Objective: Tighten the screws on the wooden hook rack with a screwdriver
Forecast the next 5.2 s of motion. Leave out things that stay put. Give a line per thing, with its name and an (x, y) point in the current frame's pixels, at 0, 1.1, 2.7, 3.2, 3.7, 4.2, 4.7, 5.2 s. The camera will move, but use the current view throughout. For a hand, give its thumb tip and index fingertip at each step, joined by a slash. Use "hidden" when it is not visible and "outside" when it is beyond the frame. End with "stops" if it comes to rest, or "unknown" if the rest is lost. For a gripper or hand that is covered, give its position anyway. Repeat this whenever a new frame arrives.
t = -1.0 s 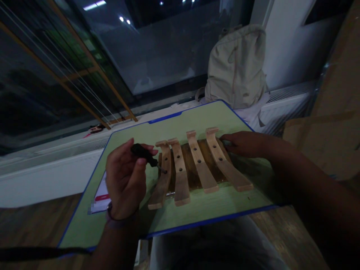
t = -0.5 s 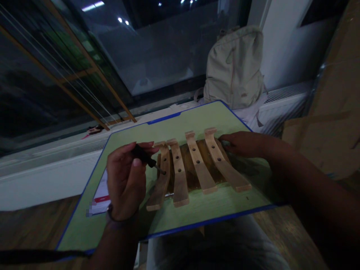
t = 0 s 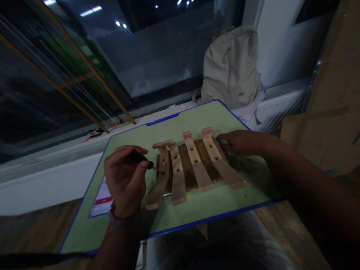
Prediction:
left hand: (147, 162)/(130, 149) (144, 157)/(128, 142) (136, 156)/(126, 145) (140, 158)/(128, 146) (144, 158)/(130, 144) (139, 156)/(127, 143) (135, 158)/(128, 145) (142, 159)/(133, 148)

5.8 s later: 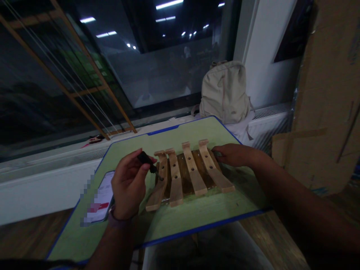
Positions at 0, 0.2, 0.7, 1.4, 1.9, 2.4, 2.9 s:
left hand: (151, 163)/(141, 150) (144, 167)/(140, 153) (153, 169)/(138, 159) (139, 164)/(137, 155) (148, 165)/(135, 156) (146, 163)/(136, 152) (142, 164)/(137, 149)

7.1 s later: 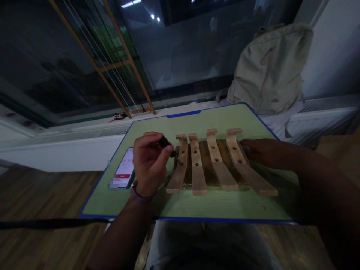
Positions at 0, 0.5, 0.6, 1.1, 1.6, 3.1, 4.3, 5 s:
left hand: (174, 149)/(160, 139) (171, 144)/(158, 130) (166, 143)/(155, 124) (166, 145)/(163, 131) (170, 150)/(163, 138) (168, 147)/(164, 129) (172, 145)/(161, 127) (175, 151)/(163, 135)

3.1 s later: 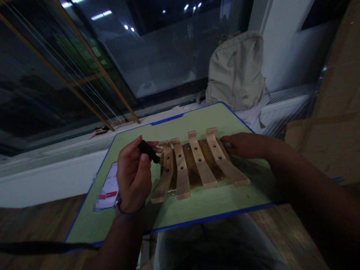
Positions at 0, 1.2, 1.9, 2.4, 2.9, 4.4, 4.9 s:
black-handled screwdriver: (154, 156) (154, 154) (155, 159) (152, 158) (154, 160) (152, 159) (186, 150)
left hand: (148, 156)/(140, 140) (152, 154)/(138, 138) (154, 159)/(140, 146) (152, 157)/(138, 148) (153, 158)/(142, 143) (142, 156)/(144, 146) (181, 161)/(180, 158)
right hand: (223, 149)/(218, 148) (223, 150)/(218, 148) (223, 149)/(218, 148) (223, 150)/(217, 149) (221, 149)/(220, 152) (222, 149)/(218, 150) (224, 138)/(215, 130)

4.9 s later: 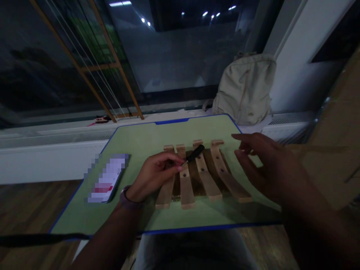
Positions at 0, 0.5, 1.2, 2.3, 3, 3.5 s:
black-handled screwdriver: (191, 157) (189, 157) (190, 156) (167, 166) stops
left hand: (184, 168)/(184, 164) (172, 153)/(174, 157) (159, 149)/(167, 155) (171, 150)/(174, 144) unknown
right hand: (230, 153)/(221, 143) (211, 161)/(203, 159) (204, 155)/(198, 153) (176, 160)/(168, 167) (164, 157)/(168, 156) (162, 162)/(162, 159)

